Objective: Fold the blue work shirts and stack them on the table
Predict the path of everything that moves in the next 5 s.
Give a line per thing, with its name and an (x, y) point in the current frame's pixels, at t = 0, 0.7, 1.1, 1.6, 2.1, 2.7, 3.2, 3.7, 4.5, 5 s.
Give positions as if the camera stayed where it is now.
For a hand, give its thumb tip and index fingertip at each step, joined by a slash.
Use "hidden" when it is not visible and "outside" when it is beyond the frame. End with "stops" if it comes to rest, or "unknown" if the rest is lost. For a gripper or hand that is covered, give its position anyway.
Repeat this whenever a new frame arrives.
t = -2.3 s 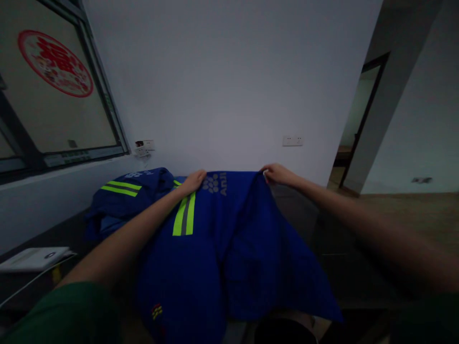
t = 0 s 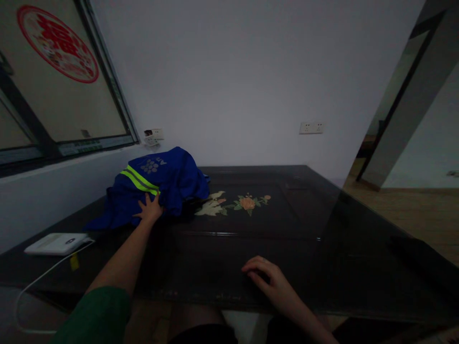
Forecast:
left hand: (166, 203)/(160, 192) (230, 216)/(232, 218) (248, 226)/(248, 232) (249, 231)/(249, 235) (248, 230)/(250, 234) (251, 232)/(252, 237) stops
right hand: (249, 271)/(242, 273) (254, 215)/(251, 219) (251, 224)/(250, 229) (252, 228)/(246, 229) (251, 233)/(246, 229) (254, 236)/(250, 235) stops

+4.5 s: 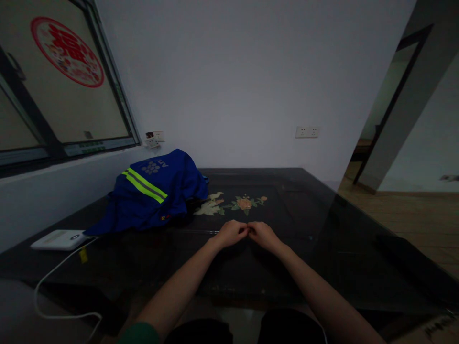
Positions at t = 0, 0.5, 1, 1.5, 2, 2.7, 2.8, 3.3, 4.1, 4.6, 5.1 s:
blue work shirt with reflective stripes: (153, 191) (153, 191) (153, 191) (153, 191) (153, 191) (188, 200) (203, 209) (236, 235) (248, 241) (267, 214) (258, 230)
left hand: (247, 231)/(245, 237) (247, 231)/(246, 237) (247, 231)/(246, 236) (243, 233)/(243, 236) (156, 216)/(149, 208) (216, 216)/(221, 211) (236, 224)/(242, 219) (205, 260)/(213, 255) (214, 223)/(213, 229) (219, 163)/(226, 166) (229, 205)/(227, 194)
right hand: (250, 232)/(246, 233) (251, 232)/(246, 233) (251, 232)/(247, 234) (248, 235)/(245, 236) (245, 241)/(242, 241) (243, 241)/(236, 224) (250, 244)/(245, 224) (299, 255)/(292, 239) (294, 232)/(292, 232) (315, 192)/(310, 188) (294, 212)/(288, 208)

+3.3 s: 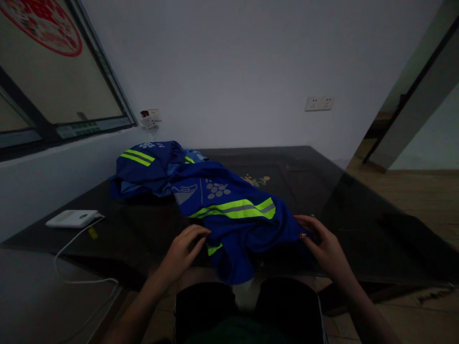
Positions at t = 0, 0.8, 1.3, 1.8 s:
blue work shirt with reflective stripes: (233, 215) (246, 221) (267, 193) (258, 209)
left hand: (204, 237)/(212, 232) (212, 203)/(212, 209) (215, 138)/(223, 142) (229, 185)/(227, 174)
right hand: (300, 233)/(294, 218) (297, 211)/(294, 212) (323, 168)/(318, 165) (297, 191)/(291, 187)

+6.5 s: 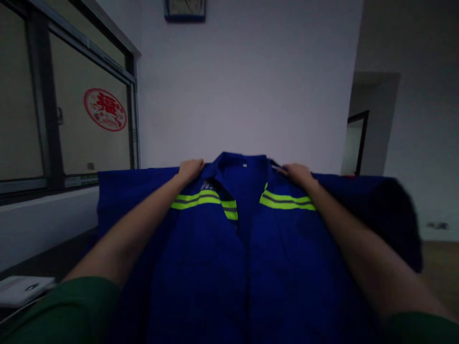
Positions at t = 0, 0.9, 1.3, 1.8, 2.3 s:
blue work shirt with reflective stripes: (244, 253) (237, 277) (239, 269) (235, 270) (236, 271)
left hand: (204, 165)/(200, 166) (234, 225)/(234, 224) (234, 216)/(233, 216) (229, 221)/(230, 213) (230, 222)/(231, 214)
right hand: (278, 181)/(282, 182) (240, 225)/(237, 222) (242, 207)/(240, 207) (235, 216)/(234, 215) (234, 217)/(233, 212)

